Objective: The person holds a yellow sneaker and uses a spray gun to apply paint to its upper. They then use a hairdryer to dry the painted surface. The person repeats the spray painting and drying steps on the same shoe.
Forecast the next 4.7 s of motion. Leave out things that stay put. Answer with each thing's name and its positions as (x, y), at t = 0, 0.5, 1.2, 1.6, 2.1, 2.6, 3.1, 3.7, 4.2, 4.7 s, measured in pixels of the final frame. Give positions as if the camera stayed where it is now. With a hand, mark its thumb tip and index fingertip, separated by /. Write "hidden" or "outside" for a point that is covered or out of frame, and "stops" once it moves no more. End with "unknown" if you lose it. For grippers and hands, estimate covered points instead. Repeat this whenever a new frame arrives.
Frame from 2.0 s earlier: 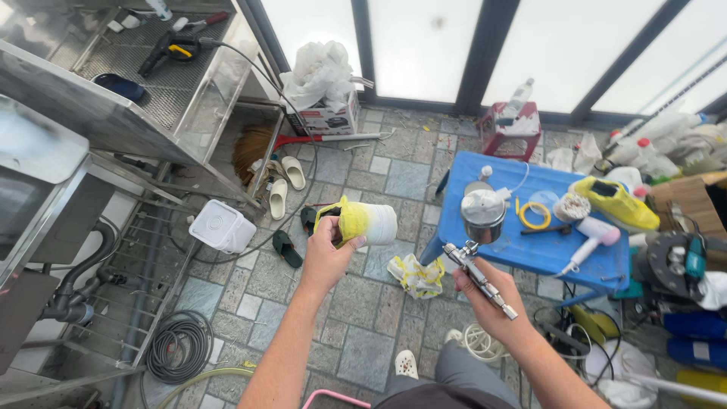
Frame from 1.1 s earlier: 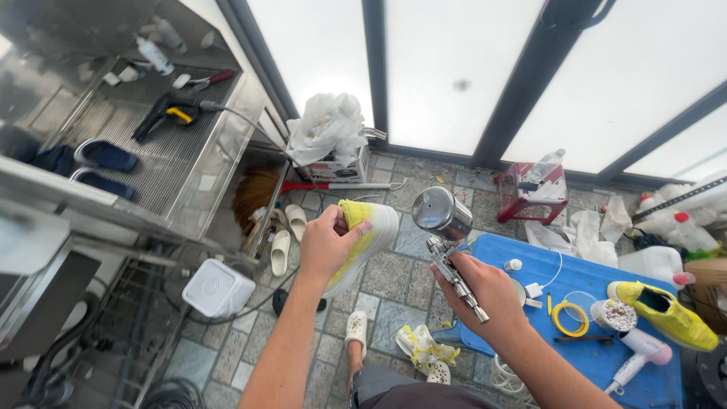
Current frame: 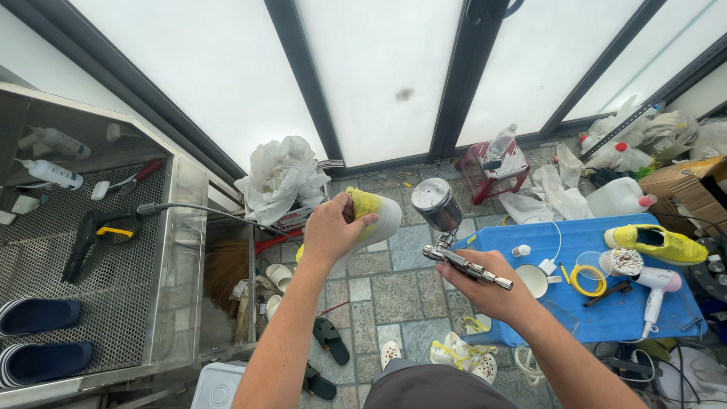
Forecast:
yellow taped sneaker with white sole: (366, 220) (375, 222) (368, 225) (370, 224) (391, 238) (401, 245) (373, 238) (377, 228) (370, 222) (369, 225)
metal spray gun with paint cup: (446, 239) (468, 233) (454, 244) (464, 249) (464, 233) (480, 235) (468, 234) (453, 237) (441, 274) (467, 245)
left hand: (378, 218)/(355, 216) (387, 224)/(362, 219) (369, 173)/(353, 182) (368, 170)/(357, 178) (383, 188)/(375, 194) (388, 192)/(386, 198) (369, 181)/(363, 191) (386, 182)/(368, 194) (372, 173)/(359, 182) (371, 181)/(360, 187)
right hand: (439, 268)/(450, 275) (460, 260)/(468, 258) (456, 274)/(466, 266) (448, 280)/(460, 270) (418, 265)/(442, 259) (427, 255)/(454, 253) (456, 251)/(465, 247) (454, 265)/(466, 258) (440, 306)/(450, 307) (457, 273)/(460, 269)

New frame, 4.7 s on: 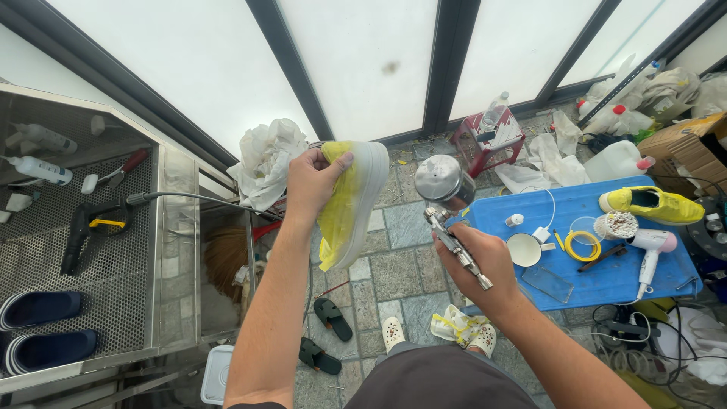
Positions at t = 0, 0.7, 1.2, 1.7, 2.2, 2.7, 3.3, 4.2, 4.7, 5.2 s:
yellow taped sneaker with white sole: (351, 202) (361, 202) (362, 176) (363, 187) (359, 183) (355, 195) (375, 193) (377, 185) (377, 188) (367, 208)
metal spray gun with paint cup: (446, 217) (456, 218) (472, 204) (460, 214) (434, 241) (518, 191) (500, 194) (437, 246) (465, 216) (473, 223)
left hand: (350, 157)/(341, 164) (369, 188)/(346, 189) (326, 219)/(334, 199) (309, 229)/(320, 210) (303, 222)/(309, 202) (292, 239)/(297, 212) (323, 237)/(330, 212) (342, 217)/(349, 196) (343, 219)/(347, 198) (369, 202)/(354, 190)
right hand: (437, 246)/(440, 242) (444, 248)/(456, 256) (457, 230)/(461, 234) (447, 241)/(456, 251) (426, 273)/(430, 278) (489, 212)/(495, 218) (476, 216)/(478, 223) (427, 280)/(430, 286) (448, 241)/(450, 252) (460, 247)/(463, 249)

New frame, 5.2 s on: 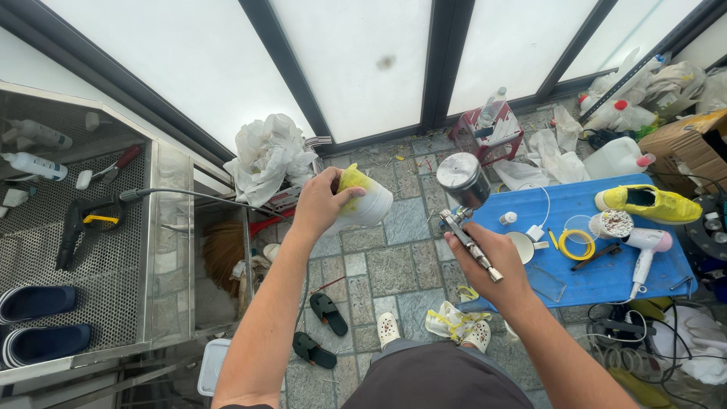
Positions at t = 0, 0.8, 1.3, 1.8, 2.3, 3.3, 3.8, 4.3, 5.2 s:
yellow taped sneaker with white sole: (360, 199) (360, 190) (353, 183) (358, 187) (354, 184) (317, 194) (376, 220) (395, 220) (349, 181)
metal spray gun with paint cup: (463, 214) (407, 259) (408, 270) (459, 219) (476, 220) (463, 230) (465, 200) (484, 196) (432, 225)
left hand: (362, 192)/(347, 181) (354, 155)/(343, 153) (337, 131)/(333, 139) (341, 144)/(339, 147) (359, 186)/(328, 184) (314, 191)/(297, 185) (373, 220)/(358, 206) (395, 227)/(381, 216) (328, 127)/(313, 141)
right hand: (450, 237)/(454, 239) (412, 285)/(421, 277) (412, 294)/(421, 291) (417, 244)/(433, 226) (429, 241)/(448, 230) (445, 252)/(449, 251) (414, 227)/(436, 215) (433, 222)/(454, 215) (425, 247)/(439, 246)

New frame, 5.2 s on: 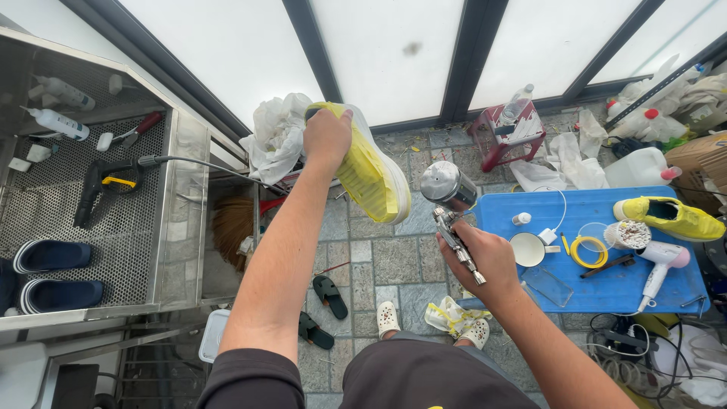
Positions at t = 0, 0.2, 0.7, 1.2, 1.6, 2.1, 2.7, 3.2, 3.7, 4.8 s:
metal spray gun with paint cup: (449, 218) (445, 223) (433, 243) (446, 240) (470, 219) (454, 241) (464, 223) (446, 249) (446, 245) (464, 222)
left hand: (350, 111)/(333, 124) (346, 109)/(329, 122) (341, 112)/(324, 123) (339, 117)/(322, 127) (342, 118)/(324, 128) (343, 118)/(326, 127) (351, 119)/(330, 126) (355, 118)/(334, 127) (368, 119)/(350, 132) (372, 124)/(354, 138)
right hand: (440, 239)/(454, 239) (438, 246)/(452, 249) (431, 274)/(442, 269) (440, 270)/(453, 273) (460, 246)/(470, 242) (451, 271)/(463, 268) (458, 253)/(466, 249) (442, 280)/(457, 281) (443, 275)/(458, 280) (457, 249)/(470, 242)

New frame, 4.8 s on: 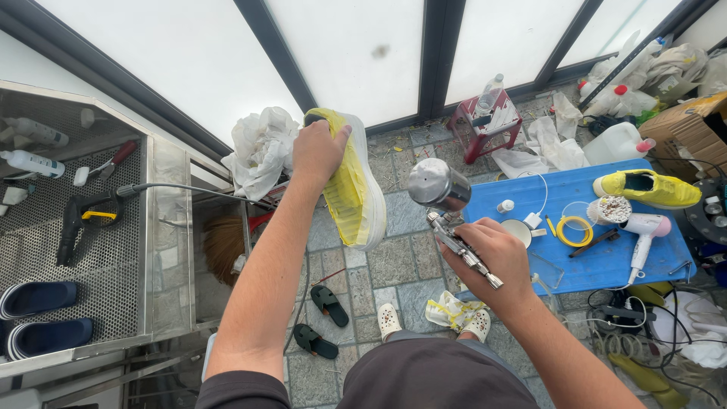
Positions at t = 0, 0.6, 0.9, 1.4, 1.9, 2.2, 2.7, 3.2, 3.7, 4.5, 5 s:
yellow taped sneaker with white sole: (352, 181) (349, 177) (348, 176) (349, 178) (351, 179) (353, 178) (348, 173) (348, 159) (355, 160) (350, 158) (372, 172)
metal spray gun with paint cup: (445, 218) (424, 240) (419, 256) (421, 251) (440, 223) (425, 234) (429, 239) (433, 237) (456, 219) (446, 230) (476, 212)
left hand: (346, 128)/(330, 143) (350, 125)/(330, 136) (349, 124)/(330, 137) (349, 125)/(330, 138) (354, 127)/(334, 137) (356, 126)/(335, 137) (361, 128)/(340, 137) (350, 142)/(335, 151) (354, 156)/(341, 161) (338, 154)/(333, 146) (366, 179)/(357, 158)
right hand: (441, 246)/(453, 238) (430, 272)/(444, 268) (423, 289)/(436, 286) (423, 281)/(432, 282) (431, 250)/(440, 243) (423, 266)/(433, 260) (418, 267)/(428, 273) (418, 260)/(421, 268) (428, 240)/(429, 240) (431, 255)/(435, 262) (446, 235)/(446, 233)

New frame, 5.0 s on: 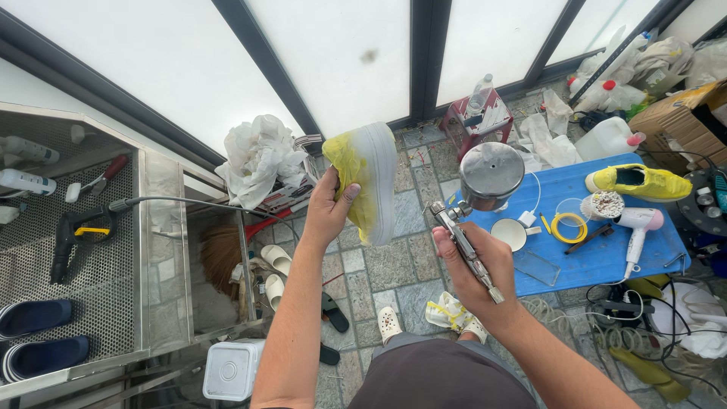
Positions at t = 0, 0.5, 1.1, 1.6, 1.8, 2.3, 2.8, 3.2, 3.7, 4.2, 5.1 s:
yellow taped sneaker with white sole: (365, 178) (370, 172) (359, 196) (359, 195) (359, 195) (355, 192) (349, 190) (348, 193) (345, 192) (338, 201) (340, 199)
metal spray gun with paint cup: (468, 214) (449, 253) (476, 236) (483, 217) (460, 232) (480, 228) (488, 218) (428, 248) (442, 247) (425, 252) (427, 225)
left hand: (359, 186)/(349, 165) (360, 191)/(351, 178) (329, 200)/(343, 194) (332, 199)/(346, 195) (334, 199)/(345, 193) (327, 198)/(334, 181) (351, 180)/(338, 168) (333, 157)/(330, 155) (308, 158)/(305, 166) (297, 173)/(303, 180) (300, 171)/(308, 176)
right hand: (439, 237)/(439, 236) (435, 279)/(443, 285) (482, 271)/(479, 284) (465, 242)/(470, 247) (452, 263)/(455, 271) (470, 265)/(464, 271) (468, 239)/(481, 243) (435, 278)/(446, 268) (442, 272)/(450, 260) (438, 279)/(446, 268) (434, 252)/(443, 244)

